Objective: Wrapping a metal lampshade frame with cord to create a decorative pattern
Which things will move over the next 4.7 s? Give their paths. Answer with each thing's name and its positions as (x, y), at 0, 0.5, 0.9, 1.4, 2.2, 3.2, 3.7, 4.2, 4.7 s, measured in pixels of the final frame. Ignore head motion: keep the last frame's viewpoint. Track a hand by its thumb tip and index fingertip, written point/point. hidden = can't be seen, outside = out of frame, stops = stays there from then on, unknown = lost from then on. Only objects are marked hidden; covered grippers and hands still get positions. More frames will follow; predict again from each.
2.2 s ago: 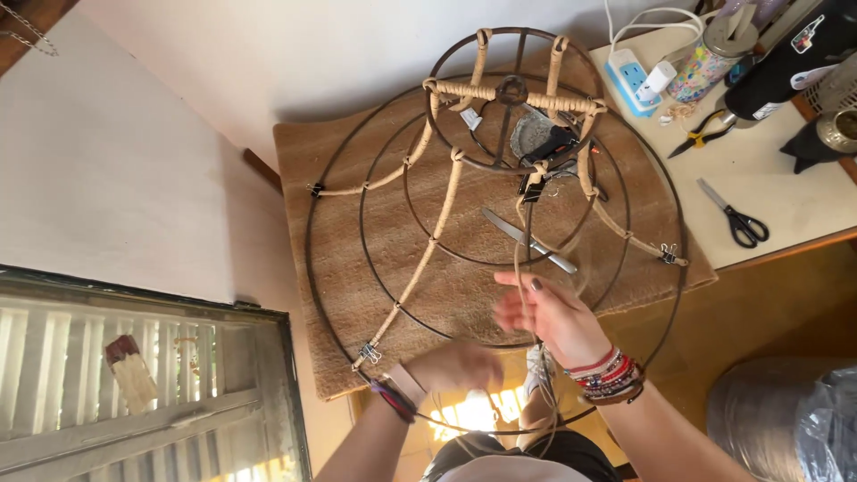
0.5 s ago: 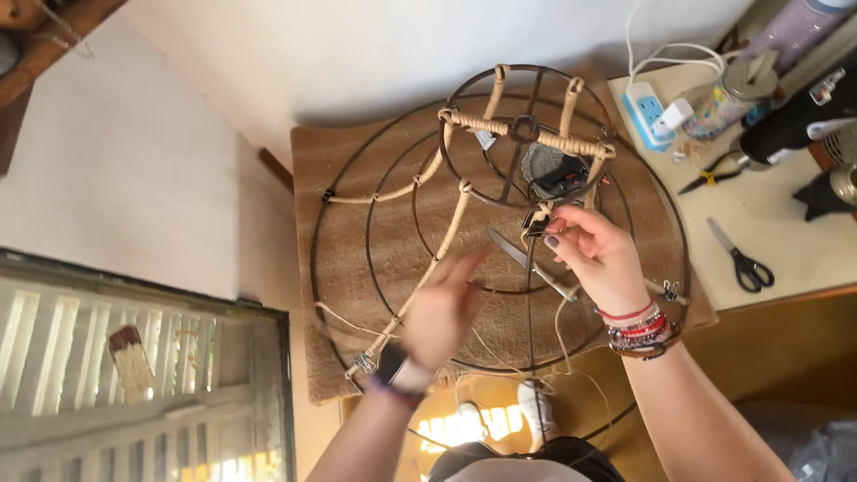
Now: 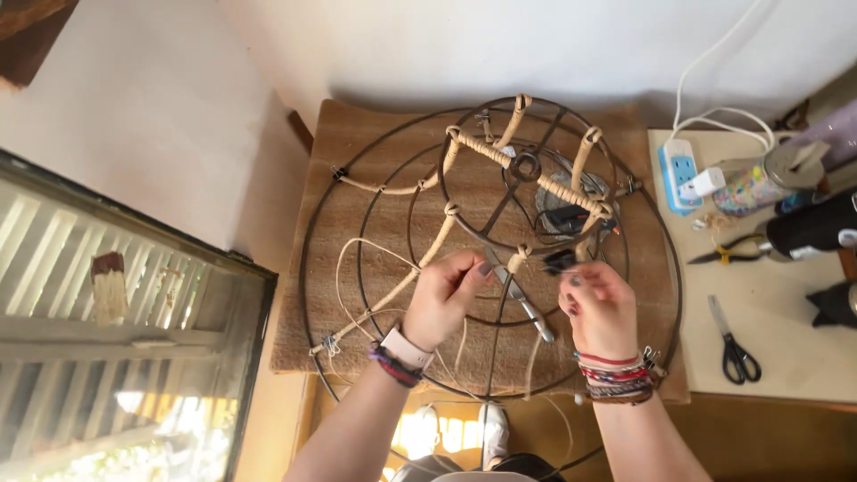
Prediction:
long beige cord: (462, 315) (475, 323) (474, 340) (477, 336) (466, 352) (479, 344) (463, 363) (505, 365) (477, 322)
large black binder clip: (560, 261) (563, 242) (560, 233) stops
left hand: (490, 265)/(493, 279) (494, 332)/(492, 346) (484, 347)/(470, 361) (388, 330)/(385, 310) (507, 304)/(512, 276) (492, 327)/(481, 332) (382, 336)/(383, 363) (466, 324)/(494, 288) (339, 297)/(350, 320)
right hand: (563, 275)/(564, 271) (561, 269)/(545, 266) (511, 295)/(490, 288) (519, 292)/(499, 296) (516, 288)/(500, 298) (519, 290)/(521, 277) (520, 293)/(503, 295) stops

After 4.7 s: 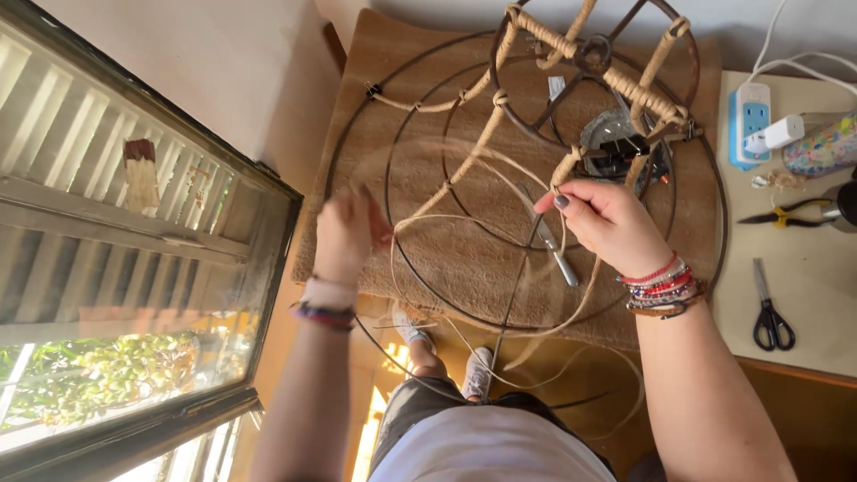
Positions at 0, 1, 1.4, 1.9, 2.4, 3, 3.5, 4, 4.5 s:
long beige cord: (509, 241) (540, 279) (510, 250) (539, 279) (522, 261) (507, 263) (537, 256) (534, 273) (529, 278)
left hand: (368, 205)/(376, 230) (463, 253)/(468, 235) (413, 221)/(439, 231) (534, 235)/(524, 172) (528, 222)/(519, 228) (316, 233)/(315, 263) (471, 190)/(479, 195) (485, 255)/(472, 210) (543, 212)/(532, 206)
right hand: (561, 206)/(541, 214) (566, 208)/(547, 214) (565, 207)/(547, 215) (586, 204)/(574, 202) (563, 205)/(559, 185) (560, 206)/(546, 219) (562, 208)/(548, 220) (570, 206)/(557, 217) (549, 199)/(552, 186)

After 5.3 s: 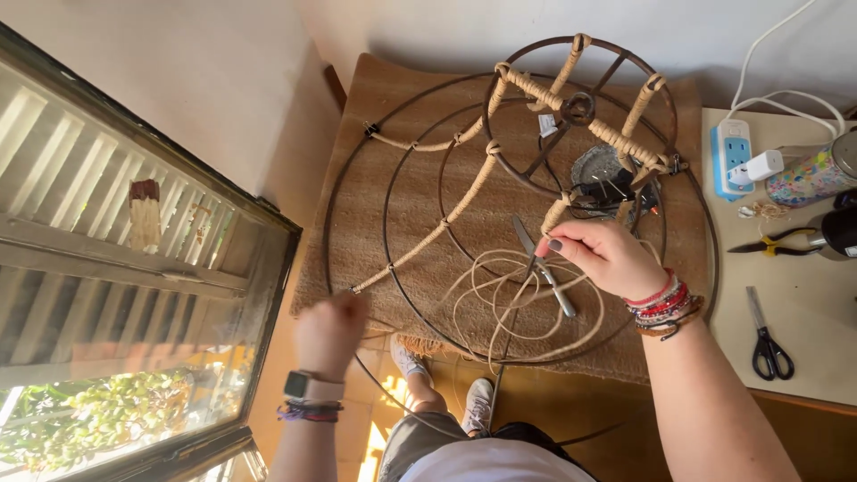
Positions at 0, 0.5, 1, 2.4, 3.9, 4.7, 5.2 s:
long beige cord: (516, 297) (522, 303) (512, 290) (538, 312) (544, 287) (526, 295) (542, 315)
left hand: (359, 297)/(357, 313) (538, 241)/(554, 222) (495, 375)/(463, 378) (525, 272)/(529, 253) (519, 316)/(529, 310) (403, 319)/(422, 324) (511, 274)/(517, 229)
right hand: (556, 242)/(542, 255) (549, 214)/(547, 225) (547, 251)/(529, 248) (552, 244)/(541, 257) stops

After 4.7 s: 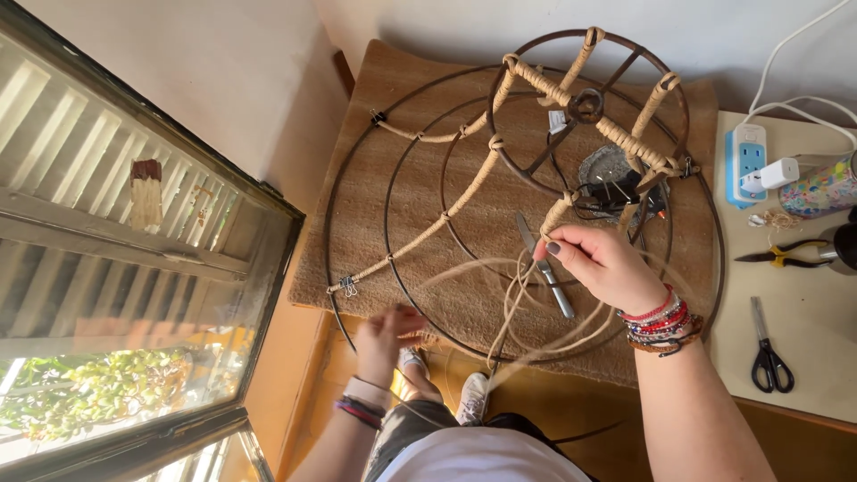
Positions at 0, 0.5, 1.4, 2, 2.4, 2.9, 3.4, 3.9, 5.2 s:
long beige cord: (522, 295) (537, 316) (521, 287) (522, 284) (534, 289) (520, 281) (547, 286) (557, 285) (533, 276)
left hand: (398, 312)/(417, 318) (507, 272)/(515, 228) (517, 277)/(515, 271) (439, 345)/(429, 365) (538, 251)/(555, 240) (565, 433)/(544, 427) (546, 261)/(555, 214) (528, 265)/(519, 272) (533, 286)/(522, 282)
right hand: (555, 248)/(543, 261) (555, 247)/(539, 257) (552, 239)/(542, 233) (556, 254)/(539, 260) (555, 225)/(555, 239) (552, 268)/(526, 252) (572, 257)/(561, 253) (540, 237)/(539, 229) (555, 243)/(543, 228)

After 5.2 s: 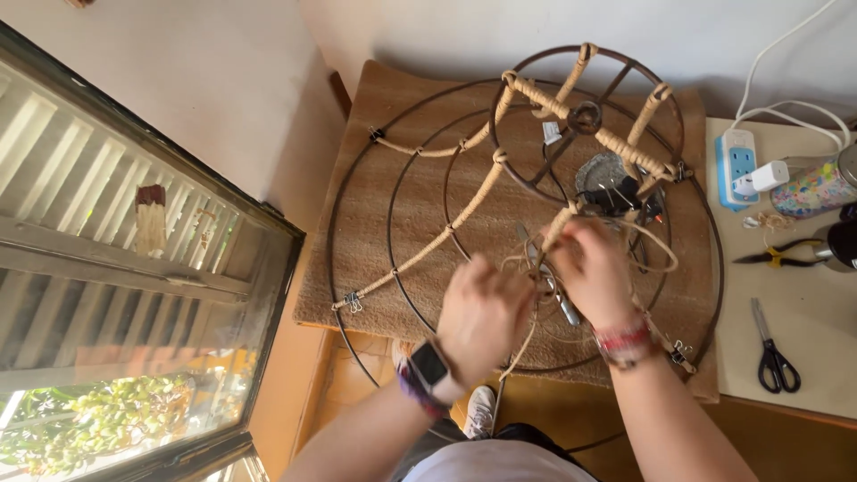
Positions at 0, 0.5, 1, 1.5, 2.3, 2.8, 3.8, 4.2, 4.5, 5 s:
long beige cord: (536, 281) (531, 278) (547, 281) (551, 269) (551, 274) (553, 277) (541, 279) (548, 278) (546, 274) (539, 272)
large black binder clip: (600, 201) (600, 201) (600, 201) (600, 201) (599, 208) (556, 251) (538, 245) stops
left hand: (537, 291)/(526, 288) (569, 375)/(574, 339) (538, 265)/(560, 229) (539, 252)/(526, 255) (537, 253)/(533, 257) (531, 257)/(527, 269) (522, 355)/(515, 354) (572, 424)/(567, 406) (492, 359)/(485, 361) (474, 271)/(490, 250)
right hand: (555, 248)/(543, 234) (559, 280)/(535, 262) (565, 236)/(566, 238) (614, 236)/(623, 217) (606, 223)/(605, 193) (572, 256)/(570, 241) (563, 337)/(542, 327) (588, 368)/(564, 363) (627, 342)/(618, 338) (581, 326)/(578, 326)

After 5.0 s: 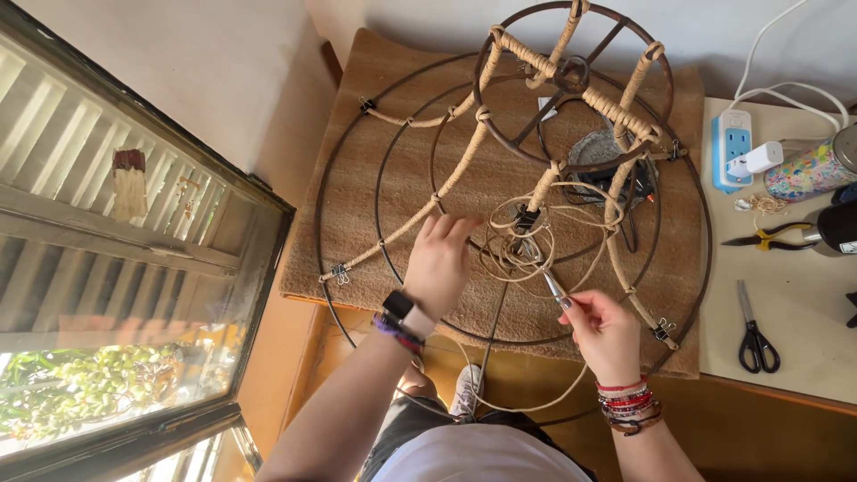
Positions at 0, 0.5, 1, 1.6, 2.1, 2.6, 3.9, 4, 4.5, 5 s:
left hand: (463, 245)/(479, 224) (480, 216)/(480, 206) (436, 256)/(442, 255) (448, 313)/(490, 356) (496, 401)/(492, 420) (455, 261)/(458, 265) (437, 329)/(461, 331) (444, 306)/(465, 307) (374, 362)/(377, 361) (460, 219)/(477, 221)
right hand: (568, 302)/(566, 302) (564, 284)/(564, 276) (584, 280)/(586, 265) (521, 333)/(512, 316) (513, 323)/(488, 312) (506, 362)/(496, 352) (433, 384)/(420, 399) (419, 396)/(405, 412) (545, 317)/(579, 305) (579, 291)/(575, 273)

